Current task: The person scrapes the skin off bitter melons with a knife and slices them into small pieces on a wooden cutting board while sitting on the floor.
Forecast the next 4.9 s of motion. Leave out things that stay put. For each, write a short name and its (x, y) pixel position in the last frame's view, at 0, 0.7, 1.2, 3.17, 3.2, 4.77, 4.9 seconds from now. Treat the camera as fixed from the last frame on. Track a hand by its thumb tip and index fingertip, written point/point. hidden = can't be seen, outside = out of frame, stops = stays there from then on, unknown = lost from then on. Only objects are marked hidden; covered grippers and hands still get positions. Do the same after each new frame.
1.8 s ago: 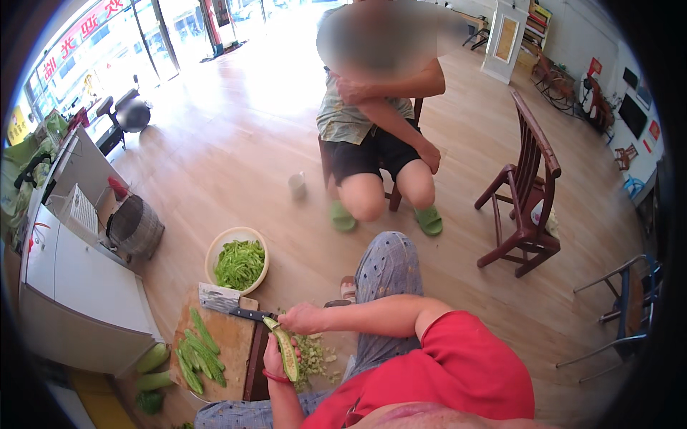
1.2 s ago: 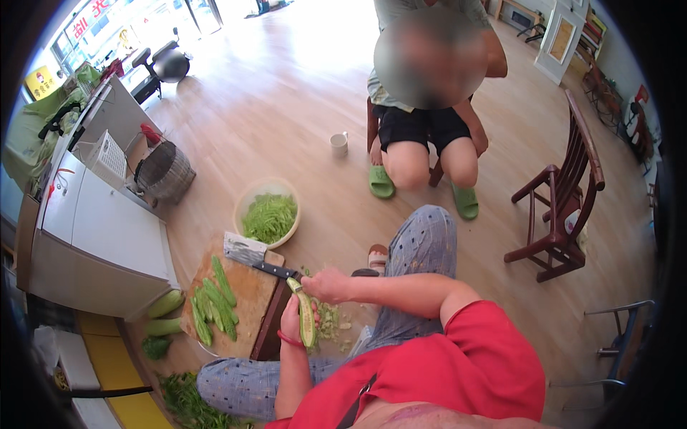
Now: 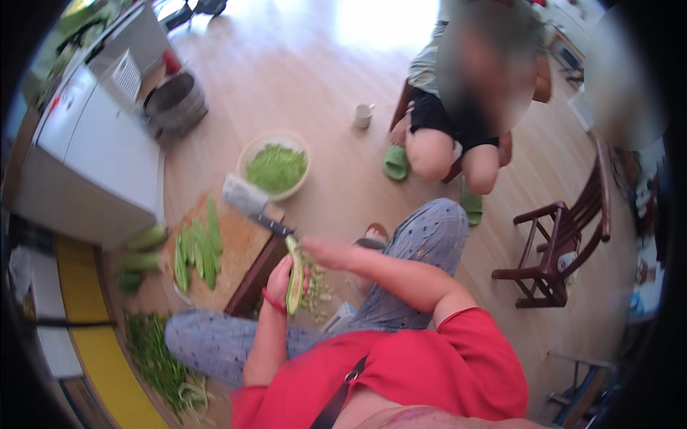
halved bitter melon: (296, 275) (304, 278) (308, 286) (305, 286) (305, 285) (299, 283) (299, 282)
small metal scraping tool: (305, 241) (308, 238) (311, 252) (308, 259) (309, 259) (301, 252) (302, 250)
left hand: (290, 254)/(303, 257) (303, 256)/(312, 258) (305, 266)/(316, 273) (302, 264)/(311, 266) (301, 264)/(311, 266) (295, 261)/(306, 268) (296, 262)/(306, 268)
right hand: (314, 249)/(311, 245) (323, 240)/(324, 239) (326, 255)/(328, 252) (324, 263)/(324, 260) (323, 264)/(324, 260) (312, 259)/(315, 256) (312, 260)/(316, 256)

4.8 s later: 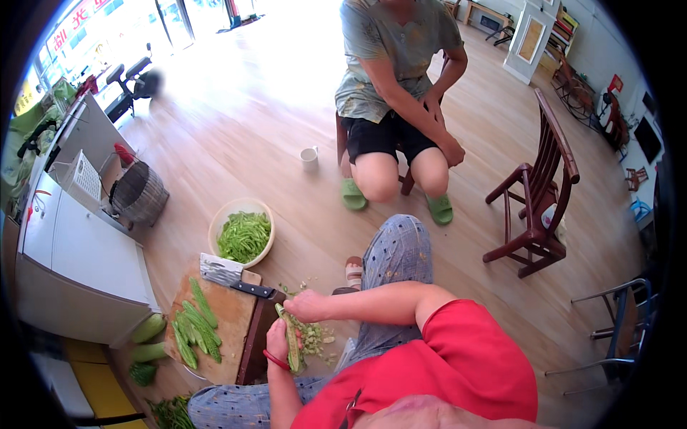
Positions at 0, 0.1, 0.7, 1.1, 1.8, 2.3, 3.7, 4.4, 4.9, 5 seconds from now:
small metal scraping tool: (282, 309) (282, 307) (284, 312) (287, 319) (282, 313) (281, 313) (270, 277) (274, 292) (277, 303) (276, 304)
right hand: (295, 312)/(297, 308) (295, 313)/(298, 308) (298, 319)/(299, 312) (305, 334)/(301, 321) (294, 316)/(295, 310) (295, 316)/(296, 312) (274, 279)/(280, 280) (275, 295)/(283, 297) (281, 309)/(291, 306) (281, 310)/(292, 307)

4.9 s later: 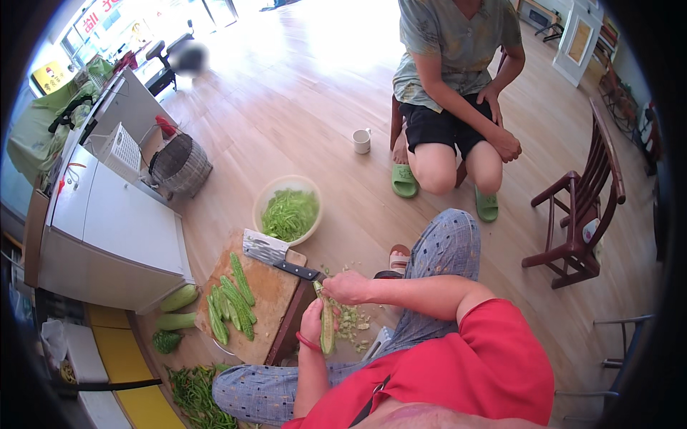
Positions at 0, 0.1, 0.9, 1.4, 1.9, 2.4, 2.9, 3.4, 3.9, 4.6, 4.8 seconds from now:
halved bitter melon: (326, 319) (326, 319) (325, 320) (322, 325) (323, 325) (325, 326) (317, 316) (325, 325) (324, 327) (325, 333) (322, 326)
small metal scraping tool: (320, 287) (319, 288) (319, 290) (319, 291) (323, 314) (320, 304) (314, 302) (323, 309) (324, 313) (327, 319) (323, 313)
left hand: (318, 301)/(330, 302) (318, 301)/(329, 302) (315, 300)/(329, 300) (312, 305)/(325, 308) (312, 308)/(324, 308) (313, 308)/(327, 310) (305, 301)/(319, 302) (312, 308)/(326, 311) (314, 310)/(328, 313) (320, 310)/(333, 315) (313, 305)/(328, 309)
right hand: (324, 294)/(334, 291) (324, 295)/(334, 292) (328, 291)/(332, 289) (333, 291)/(335, 289) (334, 312)/(337, 308) (332, 309)/(336, 300) (327, 306)/(332, 303) (333, 317)/(337, 311) (336, 318)/(338, 313) (336, 316)/(339, 317) (332, 311)/(336, 311)

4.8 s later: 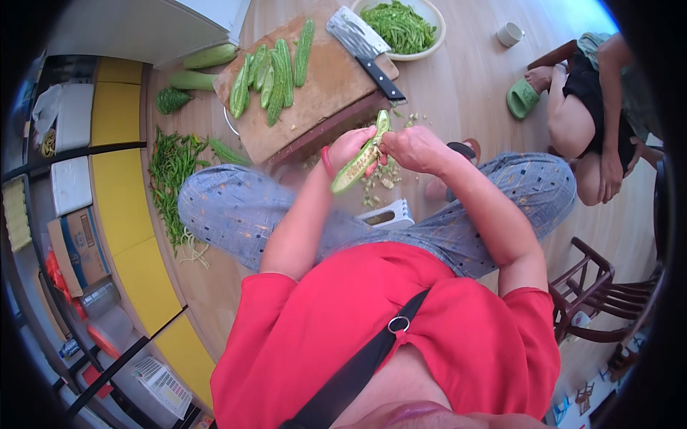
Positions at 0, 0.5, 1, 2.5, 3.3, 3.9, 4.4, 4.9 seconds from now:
halved bitter melon: (366, 156) (380, 143) (375, 129) (375, 131) (373, 137) (375, 123) (370, 128) (378, 133)
small metal scraping tool: (378, 143) (396, 107) (382, 123) (379, 135) (379, 127) (369, 144) hidden hidden
left hand: (373, 127)/(386, 142) (376, 124)/(395, 129) (367, 131)/(382, 128) (367, 132)/(376, 143) (366, 132)/(375, 143) (364, 124)/(375, 131) (360, 132)/(370, 142) (369, 127)/(376, 143)
right hand: (392, 148)/(393, 151) (391, 116)/(394, 123) (392, 133)/(401, 131) (390, 146)/(396, 142) (384, 148)/(395, 139) (378, 152)/(387, 148) (367, 169)/(377, 165) (376, 165)/(386, 163)

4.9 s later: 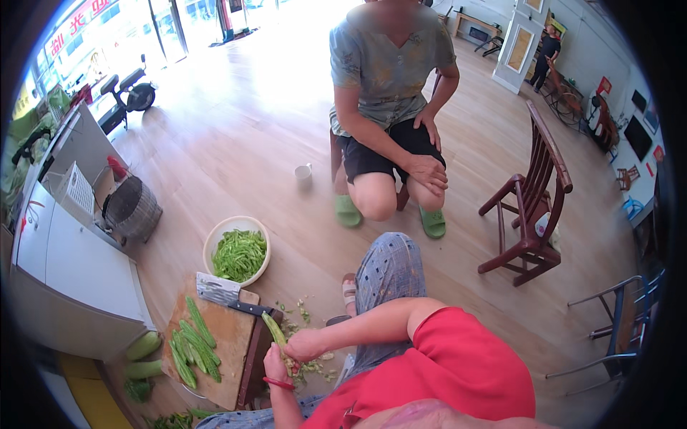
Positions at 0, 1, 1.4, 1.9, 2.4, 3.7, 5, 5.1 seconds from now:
halved bitter melon: (280, 341) (281, 339) (281, 336) (279, 335) (279, 334) (271, 329) (276, 336) (271, 333)
small metal scraping tool: hidden (285, 348) (286, 347) (284, 343) (277, 317) (272, 315) hidden hidden
left hand: (272, 343)/(285, 347) (276, 341)/(287, 344) (276, 341)/(287, 344) (273, 341)/(285, 341) (277, 340)/(288, 339) (265, 341)/(271, 328) (265, 345)/(276, 334) (262, 344)/(276, 334)
right hand: (296, 359)/(302, 352) (298, 361)/(303, 351) (298, 353)/(303, 349) (292, 345)/(298, 339) (280, 328)/(286, 330) (280, 317)/(285, 315) (291, 356)/(292, 354) (289, 357)/(290, 355)

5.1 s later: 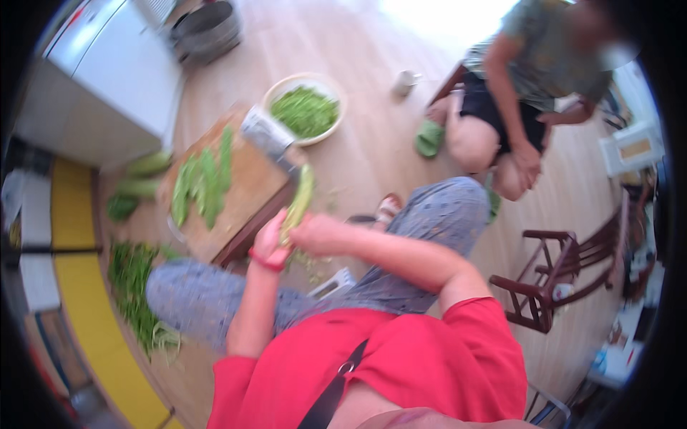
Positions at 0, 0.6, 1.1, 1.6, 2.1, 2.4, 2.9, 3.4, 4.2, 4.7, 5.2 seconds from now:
halved bitter melon: (299, 204) (307, 200) (312, 208) (300, 205) (286, 200) (291, 204) (289, 204) (301, 207) (297, 200) stops
small metal scraping tool: hidden hidden hidden hidden (296, 205) (297, 209) hidden hidden (288, 227) stops
left hand: (283, 210)/(303, 207) (291, 211)/(300, 203) (298, 216)/(309, 209) (289, 211)/(302, 204) (272, 208)/(288, 197) (280, 213)/(291, 201) (279, 210)/(291, 201) (285, 216)/(299, 207) stops
right hand: (302, 239)/(304, 237) (306, 236)/(311, 233) (298, 244)/(314, 236) (296, 242)/(309, 236) (305, 211)/(310, 206) (306, 214)/(311, 212) (298, 219)/(303, 216) (299, 244)/(305, 242) (299, 235)/(304, 232) (300, 238)/(306, 233) (295, 240)/(302, 238)

